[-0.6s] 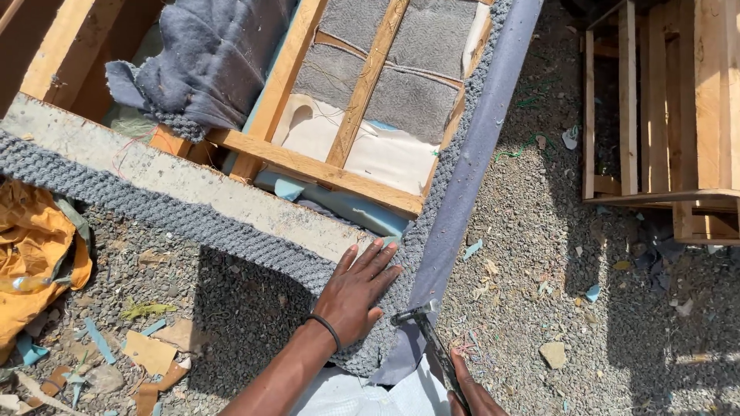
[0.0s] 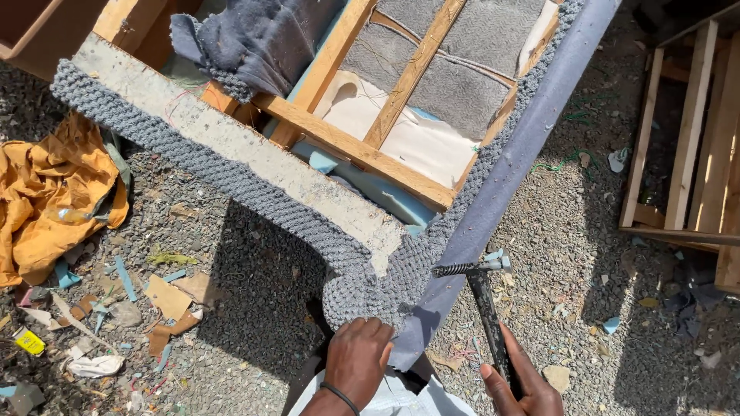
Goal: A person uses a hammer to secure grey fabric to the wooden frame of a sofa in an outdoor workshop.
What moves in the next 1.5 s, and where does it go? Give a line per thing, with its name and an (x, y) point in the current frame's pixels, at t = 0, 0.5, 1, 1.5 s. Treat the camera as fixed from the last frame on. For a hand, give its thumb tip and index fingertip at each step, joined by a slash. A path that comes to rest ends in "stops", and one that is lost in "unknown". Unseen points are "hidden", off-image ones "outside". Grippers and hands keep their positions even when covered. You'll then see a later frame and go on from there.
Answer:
black-handled hammer: (486, 310) (512, 322) (553, 342) (590, 360)
left hand: (390, 346)/(389, 333) (393, 350)/(394, 334) (451, 344)/(429, 307) (465, 332)/(421, 295)
right hand: (482, 364)/(503, 318) (522, 378)/(532, 330) unknown

